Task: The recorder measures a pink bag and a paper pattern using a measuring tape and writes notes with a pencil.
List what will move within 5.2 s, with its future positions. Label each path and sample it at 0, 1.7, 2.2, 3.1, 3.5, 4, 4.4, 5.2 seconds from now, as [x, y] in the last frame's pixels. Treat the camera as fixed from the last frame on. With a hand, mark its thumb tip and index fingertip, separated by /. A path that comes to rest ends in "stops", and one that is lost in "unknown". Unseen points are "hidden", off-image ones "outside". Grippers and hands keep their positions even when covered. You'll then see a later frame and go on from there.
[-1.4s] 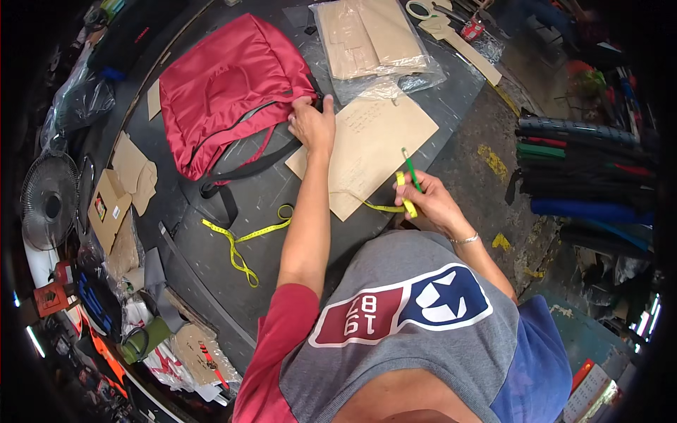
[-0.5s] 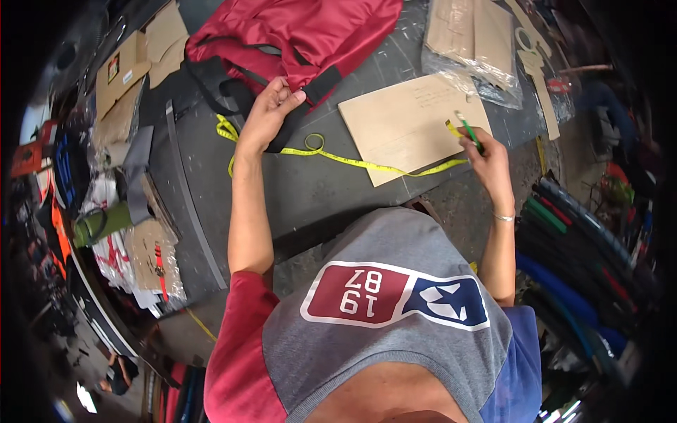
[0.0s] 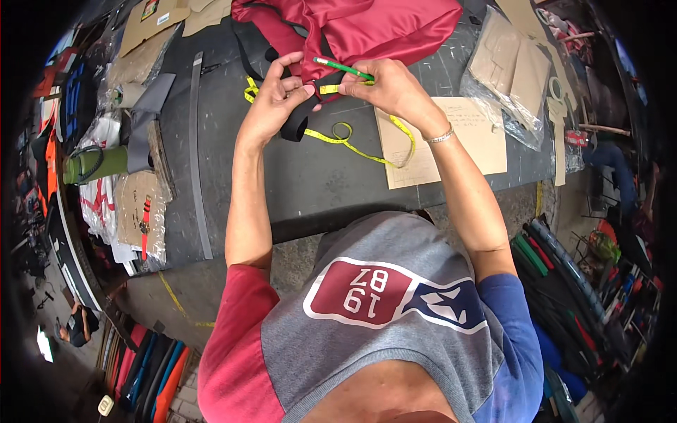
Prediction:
pink satin bag with black strap: [354, 26] [351, 34] [352, 38] [342, 48] [343, 48] [346, 45] [347, 44] [334, 47]
yellow measuring tape: [344, 141] [341, 141] [340, 141] [333, 141] [334, 141] [333, 140] [334, 141] [325, 135]
green pencil: [345, 69] [337, 56] [309, 64] [348, 89] [348, 83] [345, 68] [346, 68] [359, 57]
left hand: [317, 86]/[307, 54] [287, 86]/[295, 68] [302, 100]/[301, 68] [306, 110]/[305, 96] [304, 107]/[302, 90] [301, 101]/[301, 79] [299, 102]/[301, 80] [277, 91]/[280, 72]
right hand: [347, 89]/[356, 85] [335, 75]/[341, 67] [321, 85]/[331, 83] [344, 109]/[348, 103] [342, 102]/[348, 97] [338, 87]/[346, 83] [339, 87]/[347, 83] [349, 76]/[356, 70]

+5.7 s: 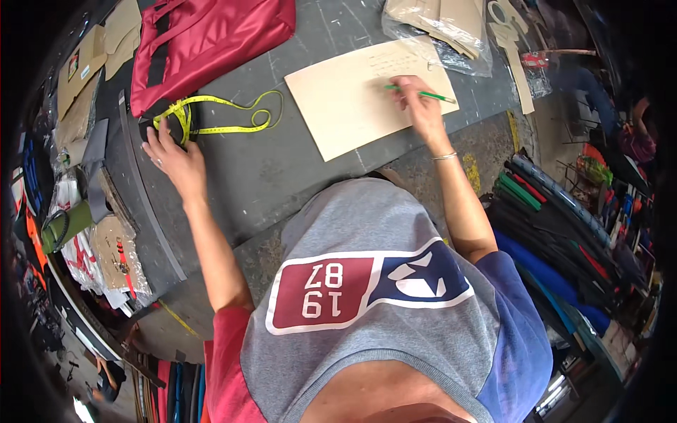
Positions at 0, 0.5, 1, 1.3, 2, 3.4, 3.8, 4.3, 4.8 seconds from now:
yellow measuring tape: [206, 116] [200, 130] stops
green pencil: [423, 93] [461, 119] [451, 93] [452, 85] [456, 92] [463, 94] [464, 94] [466, 94] [474, 88]
tan paper sheet with notes: [365, 97] [377, 93] [387, 96] stops
left hand: [190, 139]/[170, 114] [315, 110]/[297, 90] [325, 108]/[298, 80] stops
right hand: [407, 78]/[394, 81] [449, 107]/[450, 98] [431, 83]/[433, 80] [423, 78]/[429, 80] [428, 80]/[433, 83] [434, 82]/[439, 84] [435, 83]/[440, 85] [436, 80]/[441, 83] [445, 74]/[450, 78]

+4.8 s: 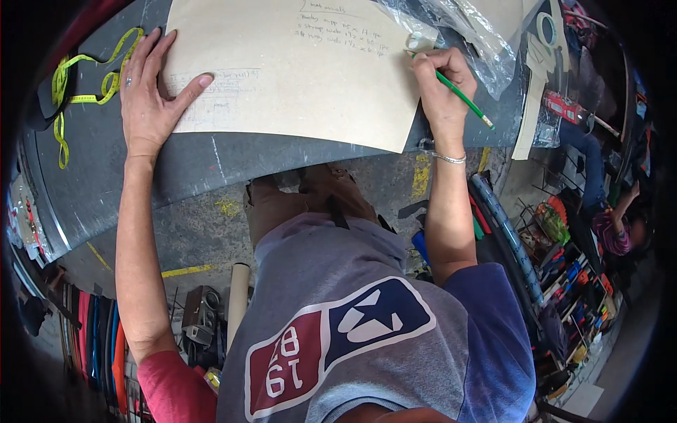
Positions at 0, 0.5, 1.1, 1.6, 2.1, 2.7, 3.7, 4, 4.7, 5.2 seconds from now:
green pencil: [457, 92] [452, 91] [454, 93] [455, 94] [450, 93] [456, 93] [406, 142] [403, 155] [382, 147] [365, 138]
right hand: [420, 56]/[426, 63] [416, 58]/[423, 68] [420, 59]/[425, 67] [419, 58]/[424, 68] [414, 59]/[423, 70] [428, 57]/[432, 67] [407, 98]/[393, 90] [406, 116]/[394, 103] [374, 107]/[384, 108] [346, 114]/[374, 104]

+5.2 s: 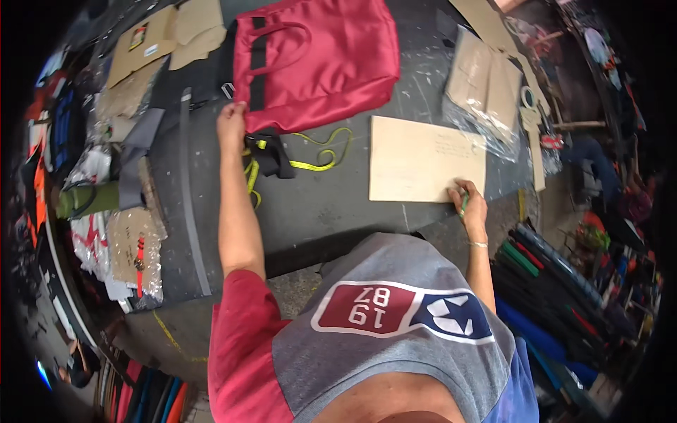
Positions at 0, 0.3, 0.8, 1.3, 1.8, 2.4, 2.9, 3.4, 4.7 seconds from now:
green pencil: [464, 203] [463, 204] [478, 188] [469, 167] [474, 168] [483, 166] [480, 165] [468, 163] [479, 165]
left hand: [244, 100]/[247, 102] [250, 93]/[243, 97] [367, 155]/[365, 144] [369, 156]/[359, 139] [258, 61]/[243, 42] [251, 71]/[249, 73] [257, 76]/[231, 70] [296, 115]/[291, 99] [263, 110]/[243, 106]
right hand: [454, 192]/[464, 184] [457, 192]/[463, 186] [467, 173]/[465, 166] [453, 156]/[450, 152] [458, 153]/[453, 151] [468, 148]/[462, 149] [464, 148]/[460, 147] [453, 149]/[451, 147] [462, 148]/[460, 147]

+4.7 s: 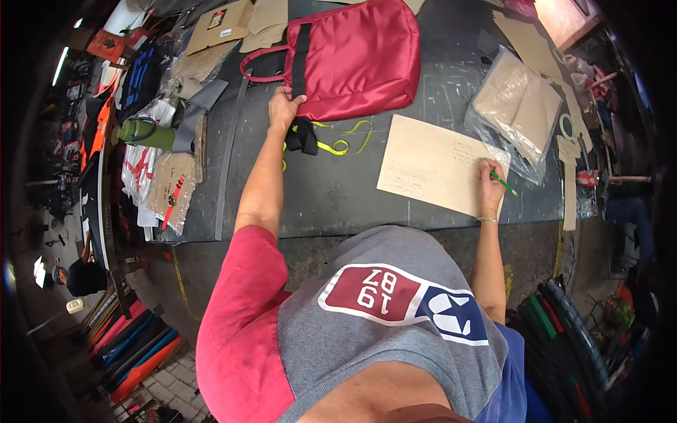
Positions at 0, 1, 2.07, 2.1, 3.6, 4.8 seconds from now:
pink satin bag with black strap: [352, 61] [288, 111] [288, 111] [288, 111] [288, 111] hidden
green pencil: [501, 181] [477, 169] [480, 174] [480, 174] [486, 178] [489, 179]
left hand: [305, 97]/[290, 91] [396, 148]/[378, 121] stops
right hand: [486, 160]/[485, 160] [457, 161]/[462, 158] [458, 163]/[462, 165] [458, 163]/[462, 165] [464, 165]/[469, 168] [467, 165]/[472, 169]

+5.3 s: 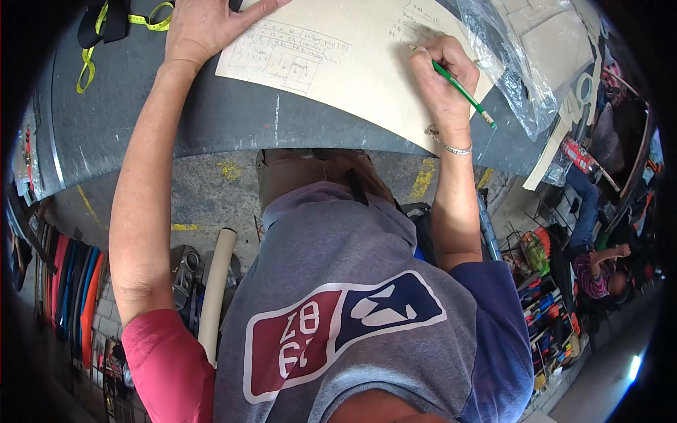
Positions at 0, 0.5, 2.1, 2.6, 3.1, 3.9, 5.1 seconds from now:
green pencil: [458, 89] [468, 98] [473, 101] [473, 103] [474, 104] [478, 111] [479, 111]
right hand: [423, 52]/[431, 60] [432, 57]/[439, 67] [441, 61]/[449, 72] [441, 65]/[448, 75] [445, 66]/[451, 77] [448, 71]/[454, 81] [450, 70]/[458, 82]

